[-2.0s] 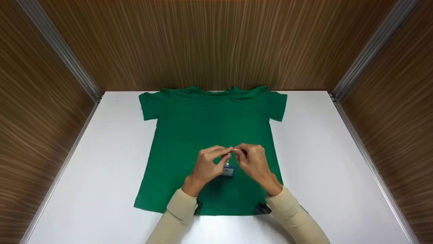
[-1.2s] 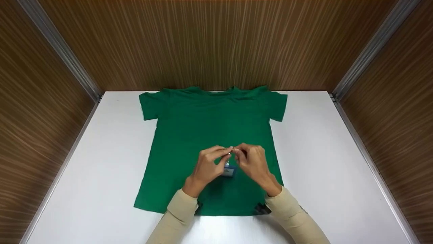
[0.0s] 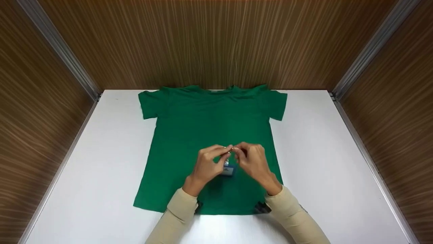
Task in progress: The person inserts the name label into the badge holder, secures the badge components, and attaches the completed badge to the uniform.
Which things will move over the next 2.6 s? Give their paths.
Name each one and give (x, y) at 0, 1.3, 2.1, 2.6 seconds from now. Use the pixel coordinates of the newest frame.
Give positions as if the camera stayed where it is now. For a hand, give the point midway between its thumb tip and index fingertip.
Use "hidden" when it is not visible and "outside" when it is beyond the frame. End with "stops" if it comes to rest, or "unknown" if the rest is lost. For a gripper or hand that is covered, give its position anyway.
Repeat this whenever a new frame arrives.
blue badge holder with metal clip: (227, 169) (226, 168) (228, 165) (228, 156)
left hand: (236, 149) (234, 145) (235, 136) (234, 124)
right hand: (237, 148) (237, 146) (239, 141) (240, 130)

